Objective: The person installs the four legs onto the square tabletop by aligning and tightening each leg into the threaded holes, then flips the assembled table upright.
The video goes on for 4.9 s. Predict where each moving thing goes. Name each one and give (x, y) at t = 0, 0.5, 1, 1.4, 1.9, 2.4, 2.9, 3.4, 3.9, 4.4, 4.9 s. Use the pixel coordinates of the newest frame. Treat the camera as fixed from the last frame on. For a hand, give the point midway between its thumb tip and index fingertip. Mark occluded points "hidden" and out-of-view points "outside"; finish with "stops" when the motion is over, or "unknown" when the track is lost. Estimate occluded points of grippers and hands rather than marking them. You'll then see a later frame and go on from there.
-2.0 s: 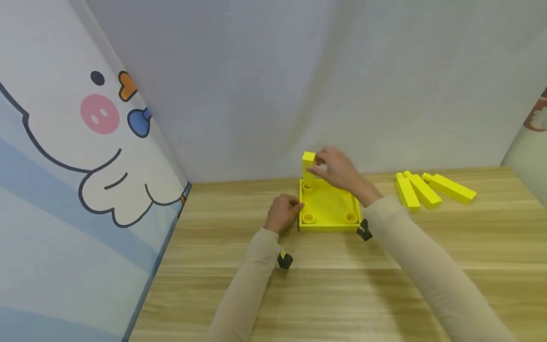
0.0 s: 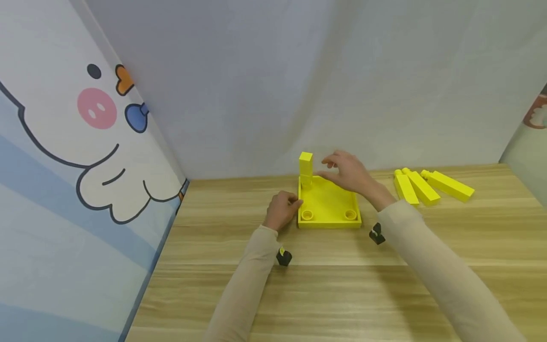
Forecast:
left hand: (296, 198) (297, 199) (297, 199) (297, 199) (297, 200) (297, 199) (296, 197) (295, 187) (296, 171) (301, 161) (302, 161)
right hand: (314, 170) (330, 177) (339, 183) (343, 186) (345, 189) stops

